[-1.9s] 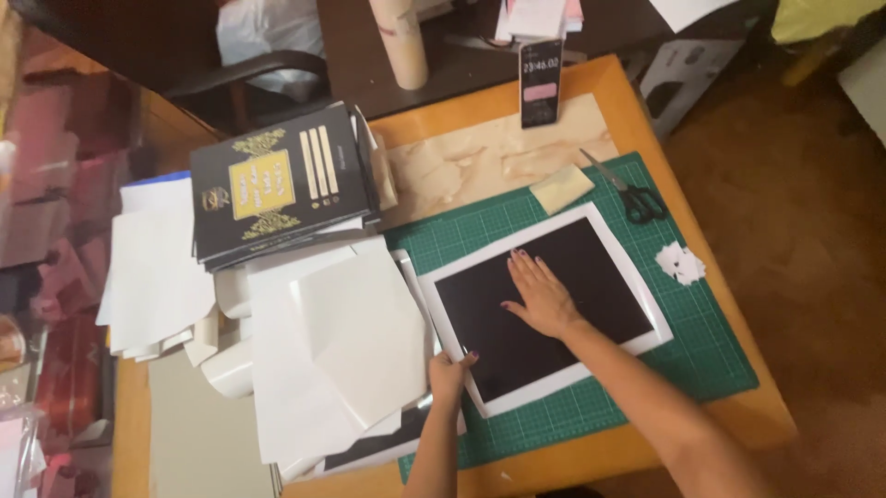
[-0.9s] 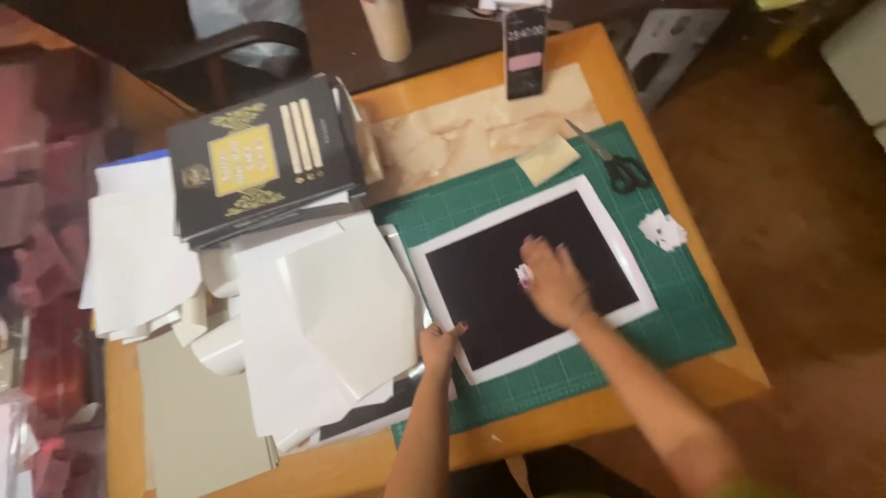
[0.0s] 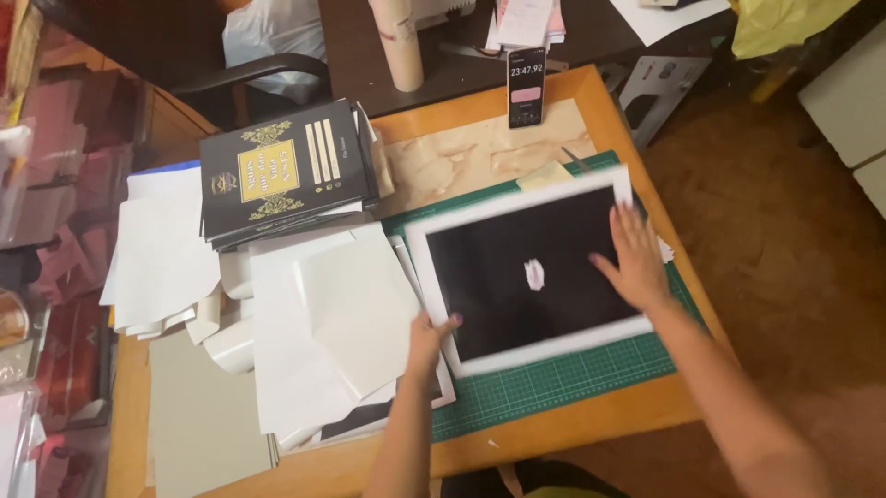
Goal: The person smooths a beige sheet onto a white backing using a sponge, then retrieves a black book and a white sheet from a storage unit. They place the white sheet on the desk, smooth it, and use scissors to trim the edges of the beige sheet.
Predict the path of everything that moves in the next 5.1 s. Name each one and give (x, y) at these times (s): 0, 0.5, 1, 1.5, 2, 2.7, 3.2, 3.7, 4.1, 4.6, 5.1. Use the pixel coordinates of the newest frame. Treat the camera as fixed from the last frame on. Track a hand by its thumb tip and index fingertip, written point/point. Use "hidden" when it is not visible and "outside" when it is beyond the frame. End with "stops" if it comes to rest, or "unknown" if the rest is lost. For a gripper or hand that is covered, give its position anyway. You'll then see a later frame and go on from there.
black and beige cover board with white border: (532, 273) (514, 229) (541, 234) (531, 286) (530, 293) (533, 301) stops
left hand: (464, 315)/(453, 310) (422, 249)/(390, 214) (480, 296)/(470, 289) (461, 306)/(453, 307) (454, 317)/(447, 322) stops
right hand: (589, 256)/(611, 209) (567, 199)/(565, 176) (563, 283)/(576, 271) (562, 289)/(570, 258) (518, 262)/(533, 231) (549, 188)/(554, 187) (453, 308)/(443, 276) (488, 295)/(494, 258) (504, 279)/(518, 238) (517, 270)/(531, 238) (545, 293)/(554, 256)

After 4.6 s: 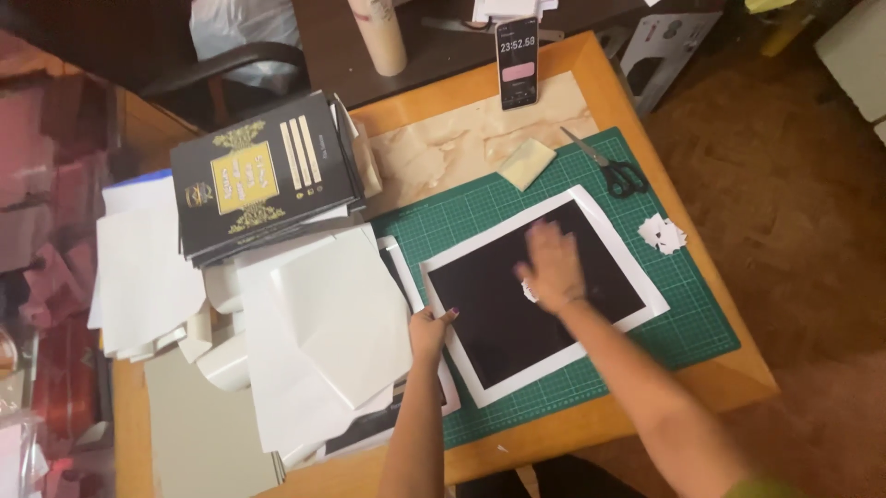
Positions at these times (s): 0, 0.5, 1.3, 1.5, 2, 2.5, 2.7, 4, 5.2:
black and beige cover board with white border: (541, 293) (536, 295) (537, 294) (535, 295) (538, 294) (526, 237) (488, 199) (511, 247) (428, 213)
black-handled scissors: (611, 167) (611, 167) (611, 167) (611, 167) (611, 167) (611, 167) (611, 167) (611, 167) (602, 224)
left hand: (456, 311)/(451, 314) (457, 310)/(450, 316) (454, 310)/(450, 315) (455, 313)/(449, 316) (447, 313)/(446, 315) (446, 279)/(440, 276) (431, 266)/(420, 271) (483, 346)/(480, 341) (447, 311)/(440, 310)
right hand: (517, 264)/(531, 229) (548, 287)/(555, 248) (514, 321)/(517, 275) (544, 258)/(561, 219) (434, 321)/(422, 290) (527, 255)/(527, 224) (515, 234)/(520, 202) (570, 263)/(574, 235) (596, 260)/(590, 237)

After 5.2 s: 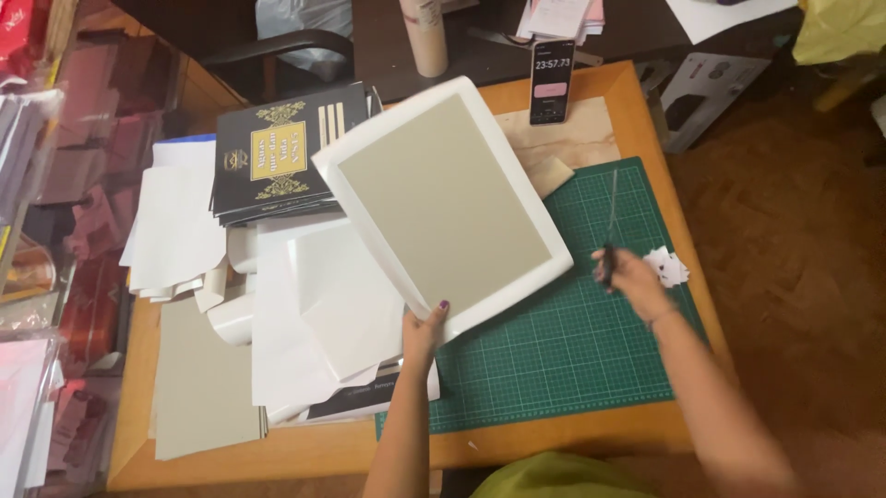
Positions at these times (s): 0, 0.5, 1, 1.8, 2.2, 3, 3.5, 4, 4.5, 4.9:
black and beige cover board with white border: (443, 208) (426, 184) (423, 191) (422, 191) (427, 192) (458, 215) (468, 233) (430, 184) (441, 157) (468, 183)
black-handled scissors: (609, 243) (568, 288) (570, 285) (573, 282) (573, 281) (576, 285) (574, 301) (546, 308) (529, 317) (594, 232)
left hand: (446, 303)/(440, 301) (436, 295)/(428, 292) (429, 303)/(420, 300) (430, 303)/(420, 301) (433, 304)/(417, 305) (473, 307)/(462, 303) (499, 318)/(482, 317) (475, 276)/(464, 272) (482, 262)/(478, 256) (507, 285)/(497, 276)
right hand: (599, 278)/(597, 255) (558, 317)/(563, 311) (559, 309)/(566, 305) (562, 310)/(574, 312) (564, 311)/(575, 309) (547, 298)/(554, 302) (555, 288)/(558, 291) (546, 327)/(548, 338) (535, 325)/(534, 351) (531, 234)/(555, 218)

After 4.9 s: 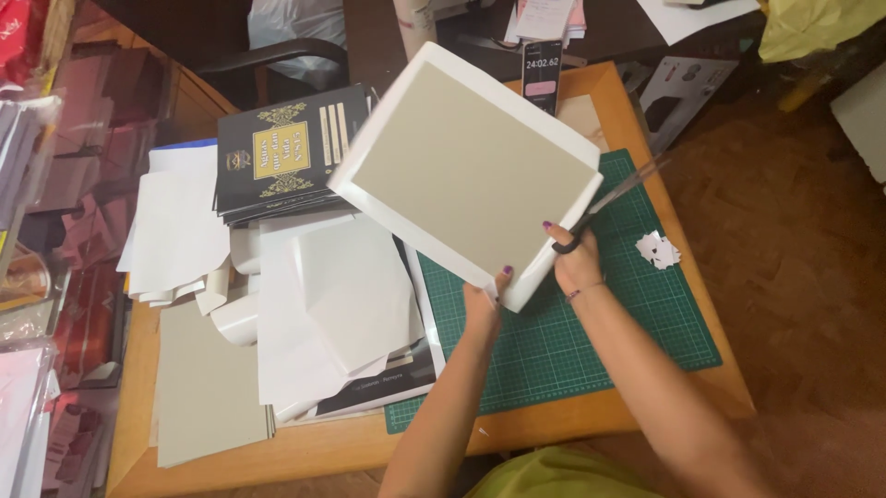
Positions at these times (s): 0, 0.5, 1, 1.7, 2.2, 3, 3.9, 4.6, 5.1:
black and beige cover board with white border: (471, 173) (519, 221) (519, 224) (423, 175) (444, 187) (447, 193) (469, 199) (451, 195) (478, 207)
black-handled scissors: (595, 210) (646, 191) (644, 181) (576, 254) (580, 230) (584, 230) (590, 249) (594, 262) (589, 253)
left hand: (511, 272)/(499, 265) (422, 271)/(415, 257) (453, 295)/(451, 276) (400, 282)/(391, 282) (412, 289)/(397, 292) (419, 296)/(398, 306) (430, 292)/(413, 301) (425, 288)/(408, 297) (440, 298)/(424, 304)
right hand: (535, 216)/(556, 202) (583, 224)/(604, 187) (592, 217)/(606, 185) (567, 278)/(570, 278) (564, 251)/(566, 256) (567, 256)/(578, 263) (570, 263)/(564, 256) (578, 274)/(569, 267) (561, 258)/(554, 245)

